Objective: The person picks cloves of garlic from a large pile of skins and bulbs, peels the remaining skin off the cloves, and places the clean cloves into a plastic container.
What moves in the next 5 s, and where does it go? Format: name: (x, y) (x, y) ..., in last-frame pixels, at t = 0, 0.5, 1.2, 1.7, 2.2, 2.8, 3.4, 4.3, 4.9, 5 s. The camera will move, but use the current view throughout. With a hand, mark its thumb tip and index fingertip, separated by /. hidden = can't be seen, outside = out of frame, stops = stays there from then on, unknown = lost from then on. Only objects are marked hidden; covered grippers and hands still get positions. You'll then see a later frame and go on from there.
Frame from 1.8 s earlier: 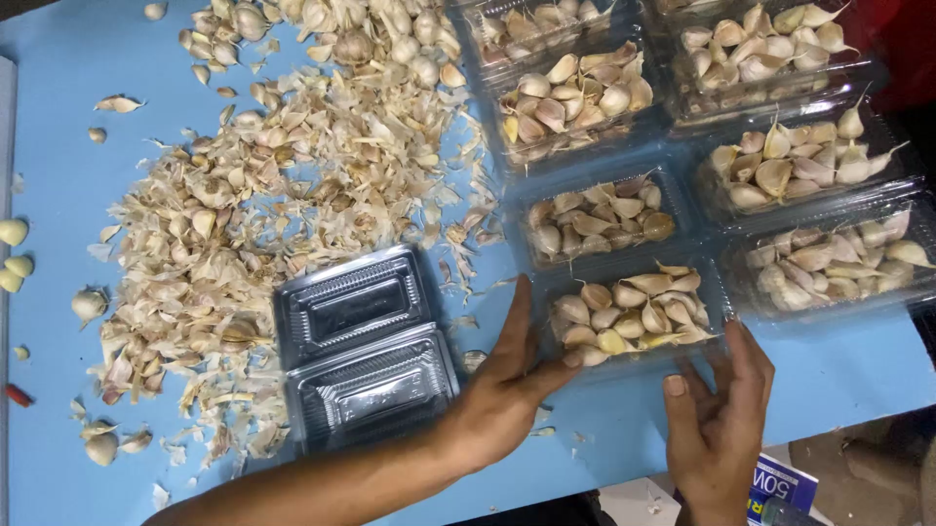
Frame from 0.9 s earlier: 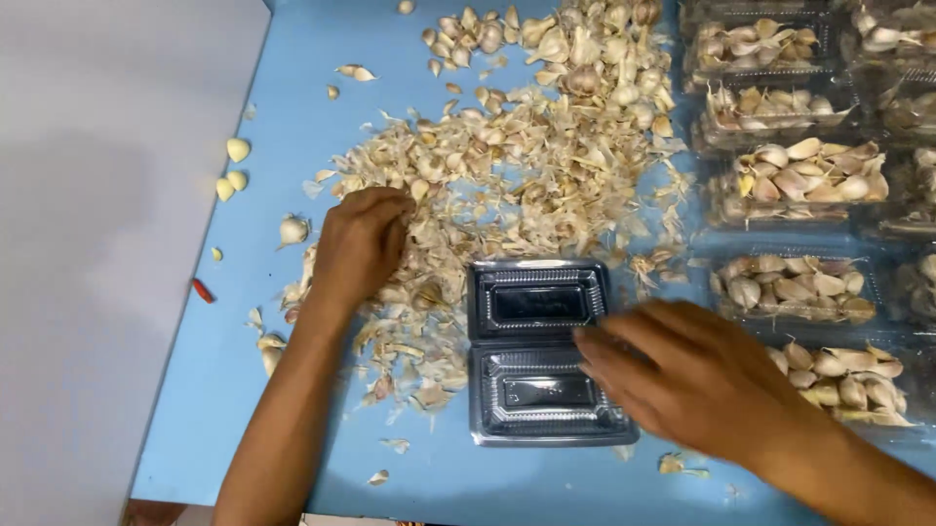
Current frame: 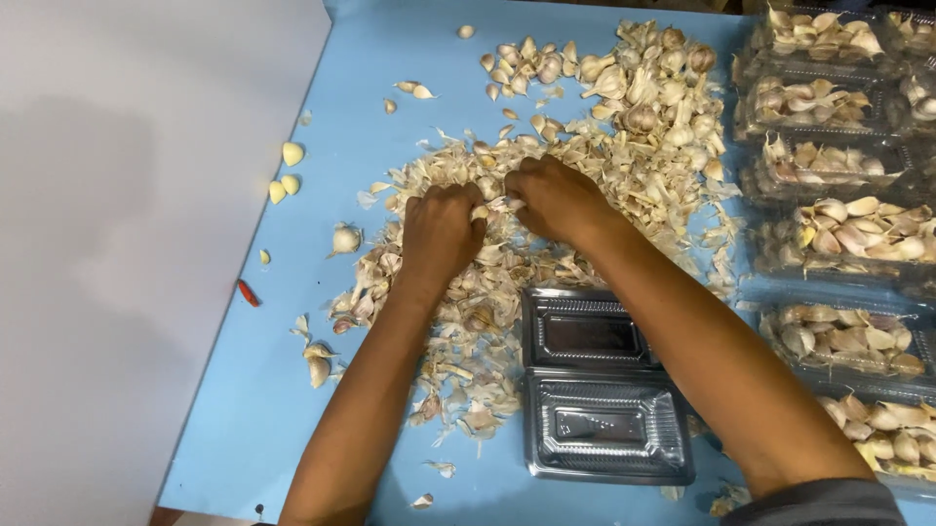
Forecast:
tan pointed garlic clove: (512, 203) (533, 204) (635, 426) (617, 415) (630, 422) stops
plump pale garlic clove: (480, 212) (479, 206) (474, 201) (591, 429) (588, 422) (598, 423) stops
pale beige garlic clove: hidden hidden hidden hidden hidden hidden hidden (556, 364) (577, 401) (577, 401)
yellow-brown slender garlic clove: hidden hidden hidden hidden hidden hidden hidden (593, 195) (555, 266) (558, 277)
left hand: (480, 223)/(478, 212) (476, 222)/(491, 201) (486, 215)/(493, 191) (603, 435)/(596, 438) (602, 415)/(564, 413) (526, 221)/(534, 205) (537, 214)/(540, 188) (572, 368)/(593, 361) (575, 282)/(578, 252) (578, 286)/(582, 265)
right hand: (526, 214)/(522, 203) (537, 223)/(541, 212) (642, 436)/(646, 439) (629, 425)/(633, 424) (647, 386)/(652, 361) (570, 188)/(562, 181) (568, 199)/(555, 192) (605, 201)/(588, 189) (582, 264)/(573, 270) (581, 271)/(577, 281)

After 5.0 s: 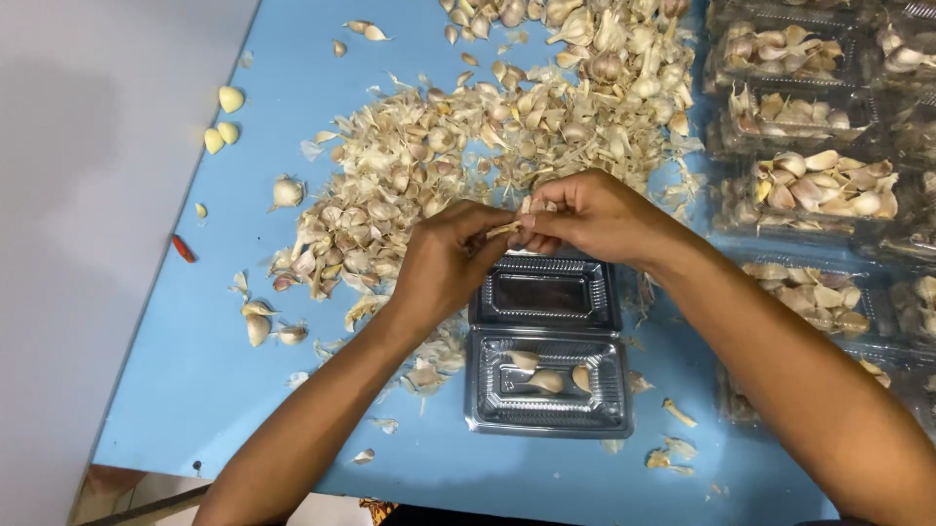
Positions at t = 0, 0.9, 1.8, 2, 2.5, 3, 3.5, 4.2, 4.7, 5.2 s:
yellow-brown slender garlic clove: (503, 229) (517, 381) stops
pinkish garlic clove: hidden hidden hidden hidden hidden hidden (504, 72) (498, 147) (515, 353) (499, 361)
small thin garlic clove: hidden hidden hidden hidden hidden hidden (565, 112) (583, 134) (590, 346) (571, 385)
left hand: (518, 237)/(521, 214) (535, 326)/(532, 313) (496, 120)/(502, 109) (500, 129)/(499, 112) (495, 134)/(504, 113) (501, 136)/(507, 110) (494, 75)/(512, 57) (511, 160)/(516, 134) (521, 361)/(536, 346) (514, 341)/(517, 323)
right hand: (524, 221)/(520, 233) (542, 150)/(511, 126) (561, 160)/(554, 151) (563, 169)/(552, 162) (559, 170)/(550, 163) (543, 164)/(534, 155) (553, 133)/(546, 111) (582, 154)/(575, 132) (599, 361)/(593, 357) (571, 409)/(570, 386)

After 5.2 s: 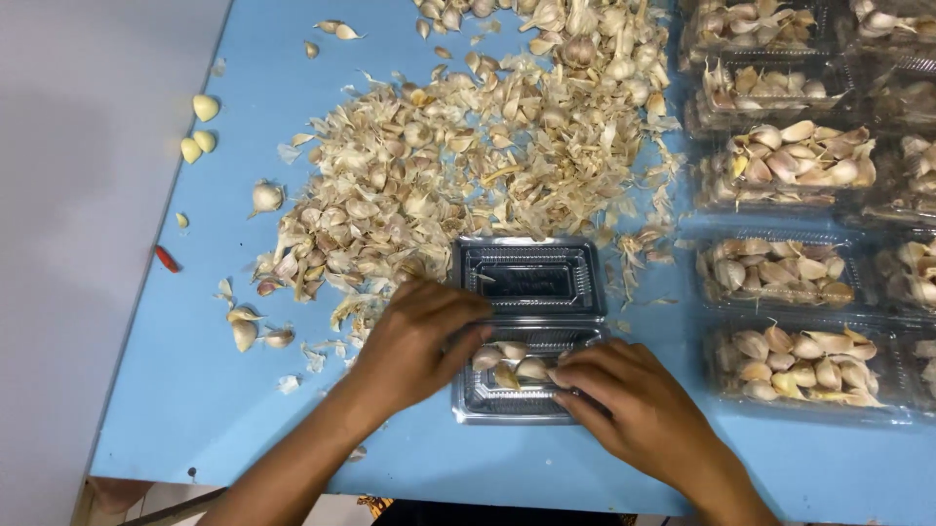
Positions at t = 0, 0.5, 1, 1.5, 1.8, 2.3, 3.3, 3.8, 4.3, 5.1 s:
small thin garlic clove: (559, 377) (573, 358) stops
long beige garlic clove: hidden hidden hidden hidden hidden hidden (560, 318) (548, 370) (556, 377) (556, 377)
left hand: (494, 337)/(496, 319) (476, 272)/(507, 258) (414, 242)/(415, 230) (400, 244)/(401, 224) (400, 241)/(400, 224) (406, 243)/(403, 227) (425, 261)/(426, 240) (471, 321)/(470, 316) (486, 366)/(473, 361) (482, 365)/(476, 356)
right hand: (556, 402)/(554, 379) (616, 421)/(611, 393) (571, 295)/(565, 277) (500, 148)/(487, 139) (504, 144)/(492, 136) (511, 155)/(499, 149) (559, 324)/(545, 317) (549, 380)/(537, 369) (496, 224)/(495, 204) (486, 168)/(479, 165)

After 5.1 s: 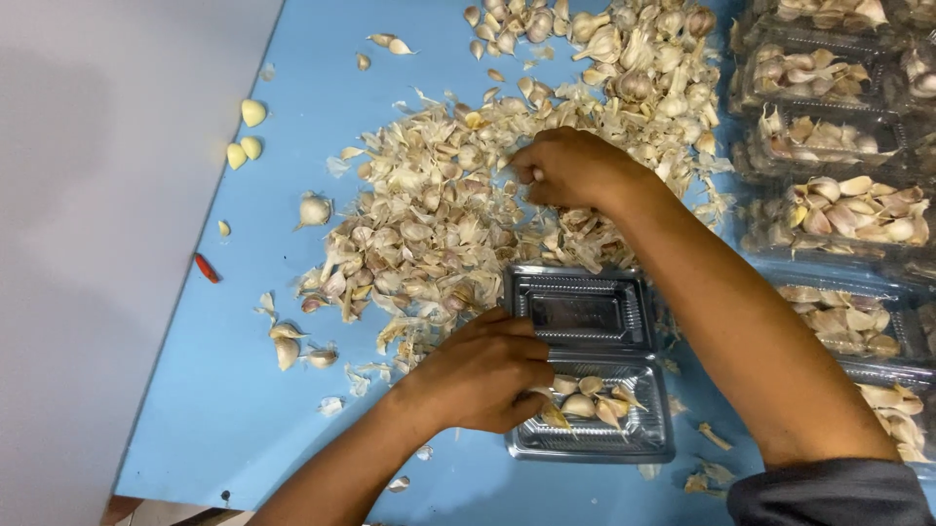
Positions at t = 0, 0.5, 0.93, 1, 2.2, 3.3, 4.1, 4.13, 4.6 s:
small round garlic clove: hidden hidden (575, 149) (578, 153) (579, 379) (598, 386) stops
left hand: (539, 401)/(533, 391) (547, 397)/(532, 390) (542, 398)/(530, 393) (543, 398)/(531, 393) (554, 394)/(543, 389) (587, 422)/(585, 405) (587, 408)/(575, 400) (587, 407)/(576, 399) (571, 341)/(571, 323)
right hand: (541, 195)/(533, 191) (552, 205)/(540, 199) (565, 171)/(555, 153) (567, 171)/(562, 154) (589, 387)/(576, 383) (568, 169)/(556, 167) (571, 158)/(565, 136) (571, 157)/(564, 138) (575, 142)/(569, 133)

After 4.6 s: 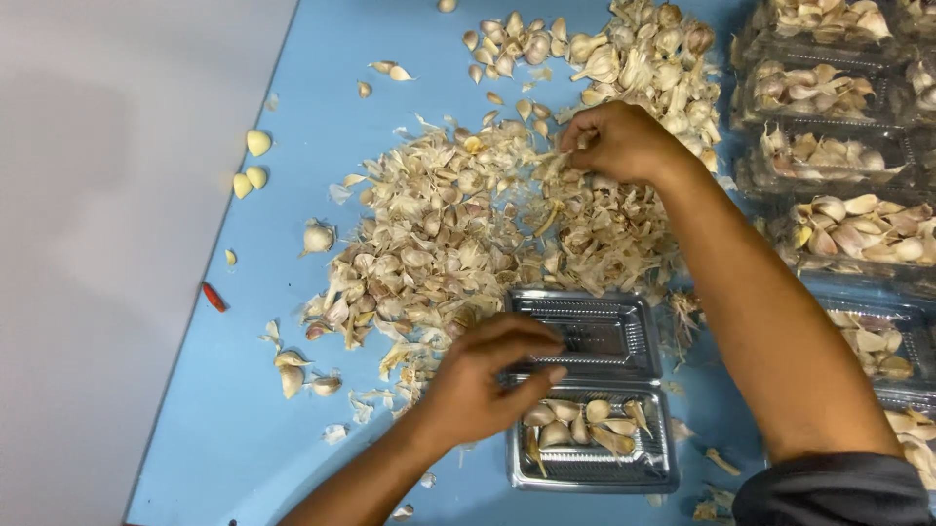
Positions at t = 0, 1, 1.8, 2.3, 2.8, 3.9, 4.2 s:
garlic clove with papery skin: (567, 150) (480, 253) (487, 252) (477, 256) (475, 263) (511, 346) (562, 432)
left hand: (564, 371)/(564, 353) (476, 275)/(467, 260) (468, 271)/(464, 253) (461, 266)/(464, 255) (464, 266)/(459, 254) (531, 363)/(547, 355) (565, 445)/(566, 445)
right hand: (570, 164)/(565, 156) (473, 256)/(460, 246) (477, 276)/(457, 250) (478, 272)/(455, 241) (484, 278)/(456, 241) (613, 335)/(573, 318) (658, 463)/(594, 436)

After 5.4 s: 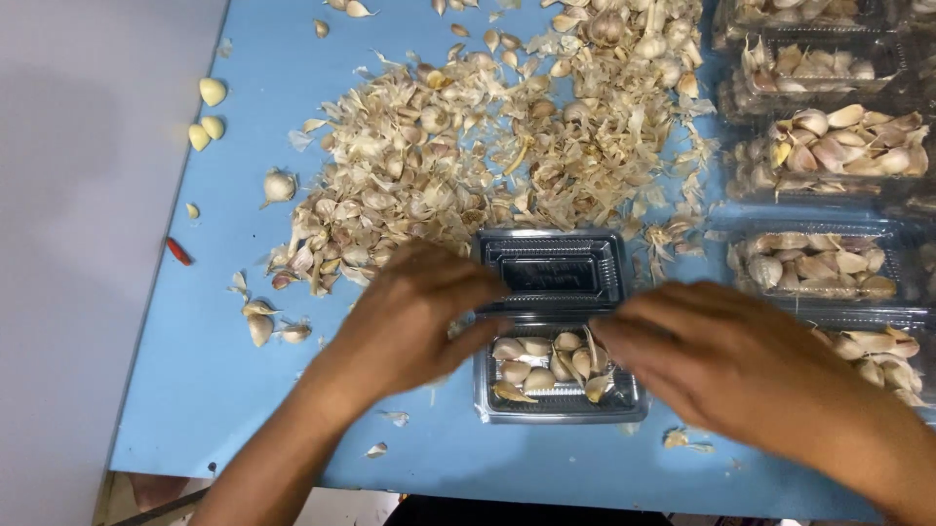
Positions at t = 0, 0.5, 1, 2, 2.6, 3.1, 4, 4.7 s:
cream garlic clove: hidden hidden hidden hidden (490, 13) (482, 81) (535, 351) (544, 355)
small ivory garlic clove: hidden hidden hidden (490, 61) (519, 14) (510, 69) (570, 345) (584, 365)
left hand: (513, 319)/(509, 295) (460, 127)/(466, 104) (481, 56)/(495, 37) (485, 79)/(489, 56) (515, 41)/(515, 19) (499, 48)/(501, 35) (521, 366)/(557, 338) (535, 383)/(545, 372)
right hand: (627, 364)/(598, 336) (551, 80)/(535, 68) (518, 65)/(509, 47) (498, 76)/(490, 66) (522, 34)/(504, 13) (506, 84)/(501, 58) (584, 366)/(578, 366) (595, 402)/(585, 378)

